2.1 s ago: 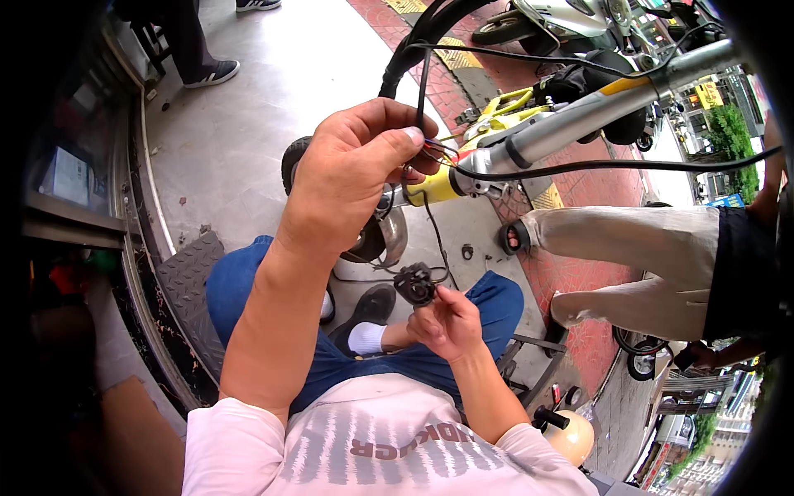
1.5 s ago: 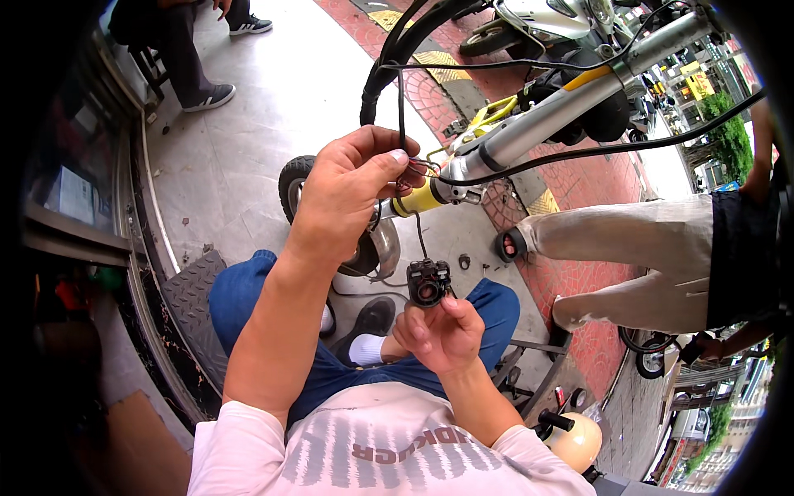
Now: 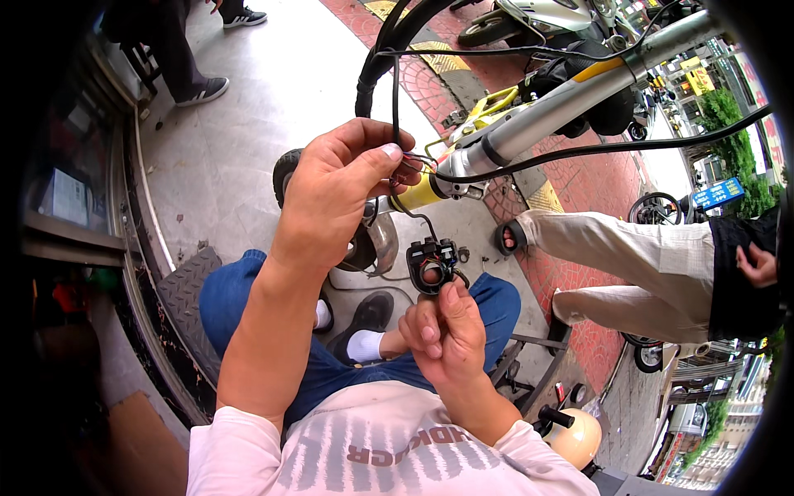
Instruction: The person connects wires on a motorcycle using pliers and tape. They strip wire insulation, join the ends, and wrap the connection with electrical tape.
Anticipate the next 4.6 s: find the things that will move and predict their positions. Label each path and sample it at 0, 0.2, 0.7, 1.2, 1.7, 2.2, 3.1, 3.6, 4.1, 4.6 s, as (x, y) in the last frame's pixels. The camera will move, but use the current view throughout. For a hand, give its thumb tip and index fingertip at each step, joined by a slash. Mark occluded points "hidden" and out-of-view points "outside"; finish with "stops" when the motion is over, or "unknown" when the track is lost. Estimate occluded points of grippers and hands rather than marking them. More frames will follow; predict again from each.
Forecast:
black cables with colored wire ends: (411, 164) (407, 165) (414, 169) (431, 178) (425, 186) (424, 185) (425, 196) (389, 171) (370, 171) (366, 159)
left hand: (394, 145)/(409, 141) (392, 148)/(408, 144) (395, 152)/(411, 145) (420, 181)/(430, 155) (413, 187)/(418, 176) (406, 184)/(410, 182) (398, 185)/(401, 183) (380, 160)/(379, 169) (362, 158)/(367, 170) (350, 150)/(367, 157)
right hand: (458, 283)/(429, 274) (450, 303)/(431, 284) (454, 292)/(434, 281) (431, 293)/(427, 286) (415, 216)/(422, 195) (430, 200)/(435, 188) (438, 235)/(443, 215) (554, 382)/(556, 382) (575, 387)/(578, 389) (504, 415)/(506, 416)

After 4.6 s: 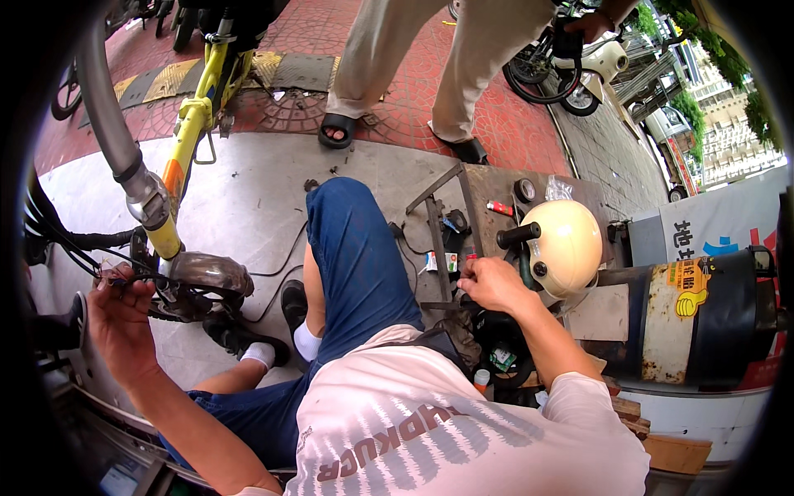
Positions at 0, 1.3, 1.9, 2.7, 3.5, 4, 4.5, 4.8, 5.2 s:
black cables with colored wire ends: (112, 274) (105, 282) (118, 261) (138, 221) (129, 248) (134, 251) (134, 254) stops
black-handled scissors: hidden (378, 270) (382, 238) (391, 176) (164, 237) (164, 225) (167, 242) (168, 228) (159, 246)
left hand: (100, 286)/(111, 273) (90, 296)/(99, 281) (108, 277)/(118, 270) (130, 229)/(145, 229) (120, 259)/(138, 258) (135, 267)/(139, 265) (135, 269)/(139, 268) (132, 271)/(138, 267) (132, 272)/(133, 266)
right hand: (463, 282)/(470, 280) (394, 277)/(399, 276) (383, 275)/(391, 271) (395, 175)/(389, 169) (148, 255)/(144, 243) (149, 255)/(147, 248) (148, 269)/(147, 251) (152, 259)/(150, 246) (142, 276)/(143, 260)

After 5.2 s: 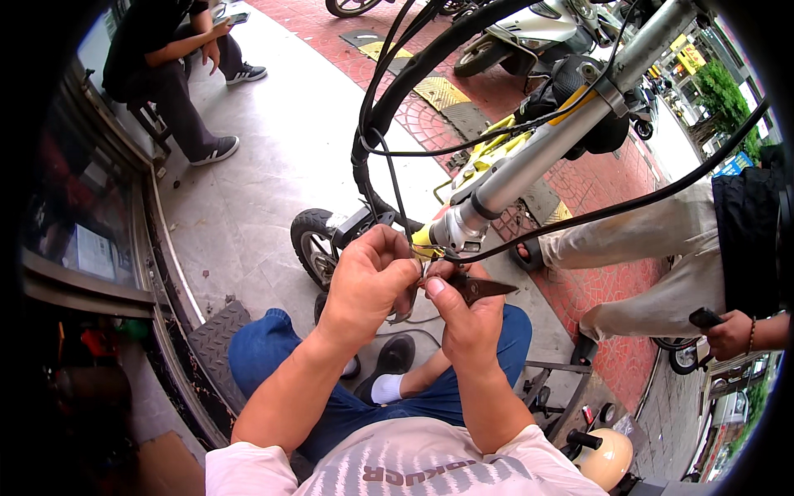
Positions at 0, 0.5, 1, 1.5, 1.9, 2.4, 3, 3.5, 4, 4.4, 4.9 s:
black-handled scissors: (471, 288) (477, 267) (469, 274) (485, 329) (468, 305) (463, 296) (463, 298) (461, 299) (476, 322) (455, 313) (461, 307)
left hand: (414, 264)/(411, 256) (418, 265)/(421, 265) (423, 261)/(439, 272) (428, 259)/(449, 270) (422, 258)/(442, 271) (420, 261)/(444, 272) (419, 262)/(444, 274) (417, 263)/(441, 273) (409, 260)/(426, 272) (417, 258)/(427, 265) (410, 260)/(427, 257)
right hand: (434, 285)/(436, 271) (443, 270)/(436, 262) (452, 271)/(440, 266) (466, 349)/(481, 322) (469, 338)/(494, 307) (465, 331)/(494, 297) (466, 334)/(490, 302) (466, 337)/(490, 303) (464, 355)/(485, 324) (460, 347)/(477, 314) (464, 343)/(484, 310)

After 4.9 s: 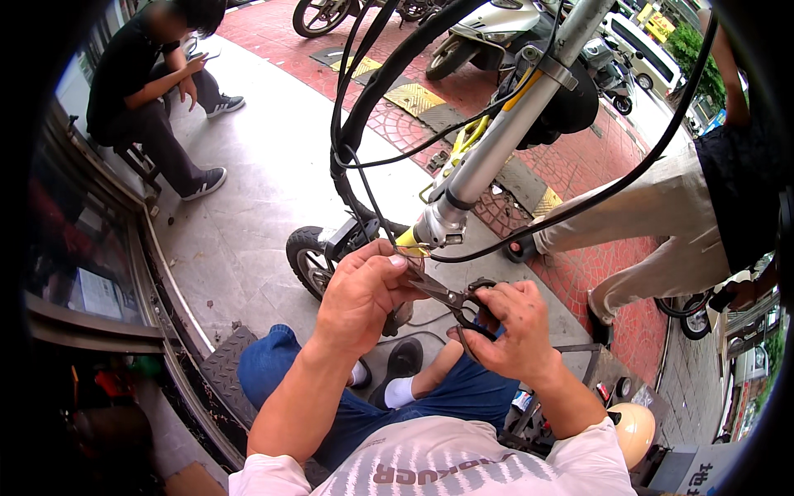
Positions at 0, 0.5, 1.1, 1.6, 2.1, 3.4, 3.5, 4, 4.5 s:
black cables with colored wire ends: (413, 253) (405, 244) (415, 240) (416, 240) (418, 241) (427, 242) (428, 242) (421, 243) (421, 238)
black-handled scissors: (453, 299) (449, 288) (456, 270) (456, 274) (456, 272) (468, 276) (474, 277) (467, 293) (468, 285)
left hand: (395, 259)/(411, 254) (387, 248)/(398, 255) (392, 242)/(418, 247) (390, 242)/(415, 246) (394, 242)/(415, 248) (399, 245)/(420, 256) (403, 248)/(418, 257) (408, 253)/(418, 252) (411, 255)/(417, 244)
right hand: (460, 333)/(475, 299) (461, 323)/(477, 290) (487, 297)/(496, 257) (484, 304)/(492, 263) (484, 304)/(495, 266) (481, 315)/(497, 284) (479, 319)/(495, 288) (472, 332)/(492, 299) (472, 325)/(489, 301)

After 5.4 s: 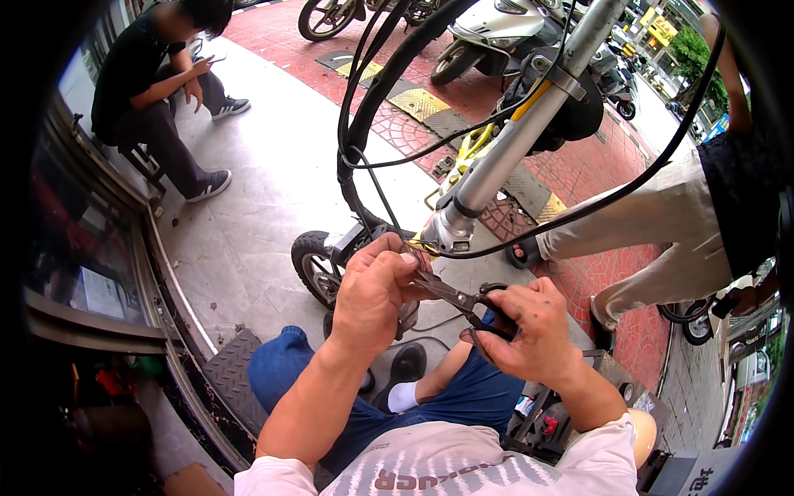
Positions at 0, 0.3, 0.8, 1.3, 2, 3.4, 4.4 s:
black-handled scissors: (462, 300) (460, 285) (463, 278) (467, 276) (470, 275) (534, 327) hidden
left hand: (403, 257)/(416, 251) (400, 251)/(421, 254) (402, 248)/(433, 252) (407, 251)/(440, 252) (397, 241)/(434, 252) (422, 261)/(426, 262) (413, 256)/(415, 256)
right hand: (473, 337)/(490, 304) (479, 319)/(496, 280) (486, 306)/(499, 263) (487, 308)/(503, 265) (489, 308)/(507, 270) (529, 335)/(538, 339) (443, 291)/(436, 277)

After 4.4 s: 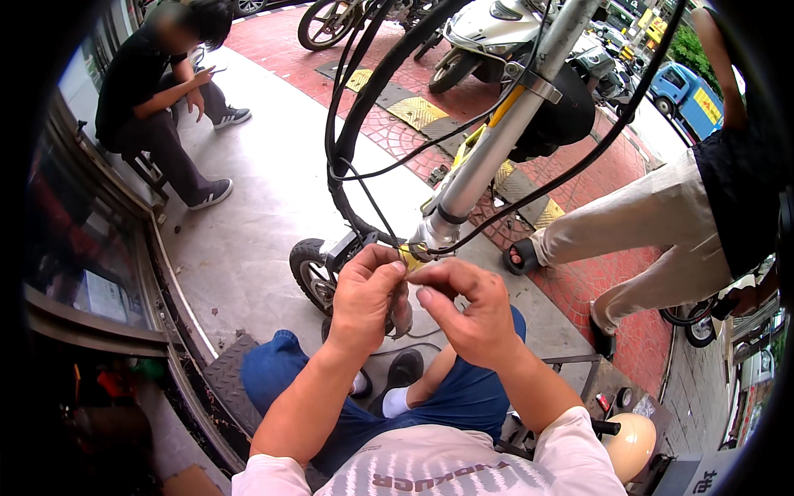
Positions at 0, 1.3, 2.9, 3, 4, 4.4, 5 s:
black cables with colored wire ends: (411, 255) (404, 272) (402, 265) (402, 264) (401, 270) (406, 266) (406, 263)
left hand: (399, 262)/(401, 262) (394, 278)/(393, 279) (389, 286)/(395, 266) (389, 286)/(395, 267) (387, 284)/(390, 261) (391, 299)/(389, 275) (380, 278)/(388, 278)
right hand: (426, 295)/(420, 282) (403, 290)/(417, 281) (402, 281)/(411, 267) (402, 281)/(410, 267) (406, 281)/(397, 270) (405, 279)/(402, 267) (405, 275)/(404, 270)

